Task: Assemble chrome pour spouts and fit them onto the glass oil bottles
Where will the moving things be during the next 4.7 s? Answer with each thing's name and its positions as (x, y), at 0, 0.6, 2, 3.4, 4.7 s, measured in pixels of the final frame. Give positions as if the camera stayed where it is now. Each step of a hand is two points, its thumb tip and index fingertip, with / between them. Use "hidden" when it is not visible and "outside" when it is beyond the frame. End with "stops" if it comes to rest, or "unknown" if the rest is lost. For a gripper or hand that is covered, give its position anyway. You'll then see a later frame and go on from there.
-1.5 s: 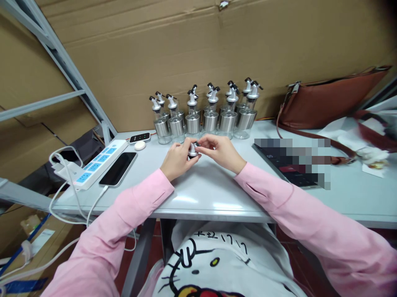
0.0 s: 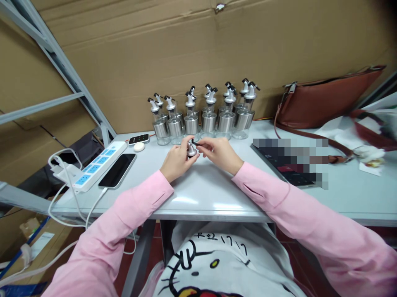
black spout lever: (195, 143) (197, 138) (195, 151) (192, 148) (185, 146)
left hand: (197, 155)/(194, 139) (194, 155)/(190, 148) (200, 162)/(196, 157) (197, 154)/(196, 146) (191, 145)/(189, 144)
right hand: (197, 147)/(197, 150) (198, 137)/(204, 152) (194, 158)/(203, 163) (191, 150)/(193, 150) (189, 157)/(190, 146)

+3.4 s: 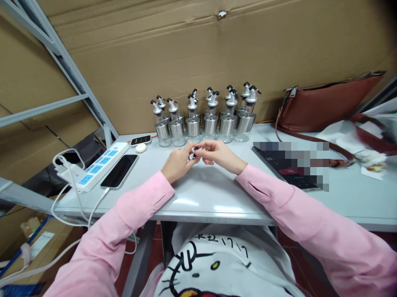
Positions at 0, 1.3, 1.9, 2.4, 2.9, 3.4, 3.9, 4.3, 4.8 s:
chrome pour spout: (192, 155) (192, 154) (200, 152) (208, 146) (209, 146) (207, 149) (204, 152) (205, 150) (207, 148)
left hand: (199, 156)/(198, 148) (193, 147)/(190, 146) (195, 147)/(191, 148) (200, 154)/(195, 151) (200, 156)/(200, 154) (199, 158)/(200, 159) (197, 160)/(198, 160) (198, 152)/(194, 154) (198, 147)/(195, 151)
right hand: (193, 152)/(195, 152) (191, 159)/(192, 148) (202, 158)/(196, 154) (196, 151)/(203, 150) (197, 152)/(204, 150) (200, 155)/(203, 153) (200, 156)/(202, 155) (194, 153)/(202, 153) (198, 152)/(202, 151)

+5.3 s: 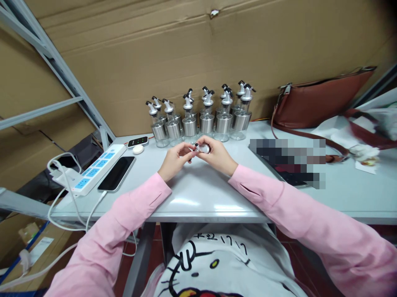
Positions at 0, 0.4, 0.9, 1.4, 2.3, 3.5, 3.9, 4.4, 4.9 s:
chrome pour spout: (203, 148) (203, 150) (203, 149) (202, 149) (200, 149) (200, 153) stops
right hand: (194, 153)/(198, 148) (194, 154)/(197, 149) (197, 154)/(195, 148) (196, 152)/(193, 147) (192, 155)/(195, 144) (190, 159)/(193, 150) (192, 163)/(192, 152) (191, 158)/(192, 148) (192, 159)/(192, 148)

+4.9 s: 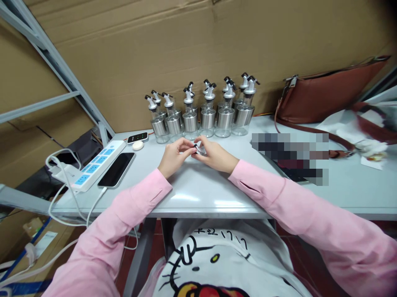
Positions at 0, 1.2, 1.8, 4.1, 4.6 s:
left hand: (197, 150)/(194, 147) (196, 146)/(193, 147) (195, 145)/(192, 147) (200, 145)/(201, 149) (196, 137)/(192, 149)
right hand: (192, 155)/(193, 144) (193, 153)/(193, 140) (193, 152)/(195, 135) (194, 148)/(196, 145) (194, 150)/(199, 138)

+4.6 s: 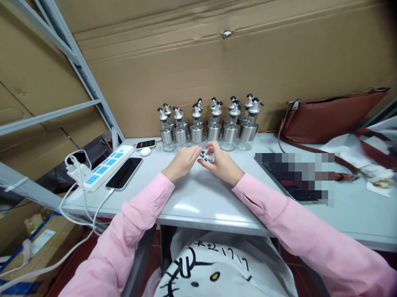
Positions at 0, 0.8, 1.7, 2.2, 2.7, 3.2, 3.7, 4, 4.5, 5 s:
chrome pour spout: (206, 156) (209, 157) (214, 158) (215, 158) (216, 162) (214, 155) stops
black spout lever: (203, 158) (205, 157) (209, 158) (210, 158) (211, 161) (208, 152) stops
left hand: (202, 149)/(198, 160) (203, 149)/(198, 160) (207, 147)/(200, 160) (208, 148)/(200, 161) (209, 151)/(202, 164) (207, 152)/(206, 148) (205, 153)/(205, 150) stops
right hand: (199, 161)/(205, 150) (200, 159)/(207, 149) (203, 158)/(214, 160) (205, 159)/(217, 161) (205, 162)/(216, 164) (206, 154)/(213, 156) (201, 156)/(214, 157) stops

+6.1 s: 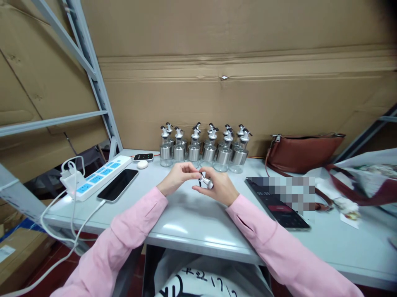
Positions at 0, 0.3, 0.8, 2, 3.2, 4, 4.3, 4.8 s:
chrome pour spout: (207, 181) (210, 170) (210, 178) (213, 173) hidden (217, 127) (215, 152) (219, 138)
black spout lever: (200, 181) (204, 167) (207, 174) hidden hidden (214, 123) (213, 149) (217, 133)
glass oil bottle with steel sleeve: (185, 149) (185, 149) (185, 149) (185, 149) (185, 147) (198, 153) (205, 174) (202, 179)
left hand: (203, 176)/(195, 174) (202, 171)/(200, 169) (204, 174)/(205, 172) (203, 174)/(202, 171) (207, 200)/(207, 185) (197, 171)/(186, 154) (207, 189)/(201, 171) (203, 194)/(202, 176)
right hand: (193, 187)/(198, 174) (199, 172)/(205, 171) (206, 166)/(207, 179) (203, 168)/(204, 171) (183, 134)/(180, 130) (206, 129)/(201, 126) (207, 156)/(202, 153) (210, 137)/(208, 141)

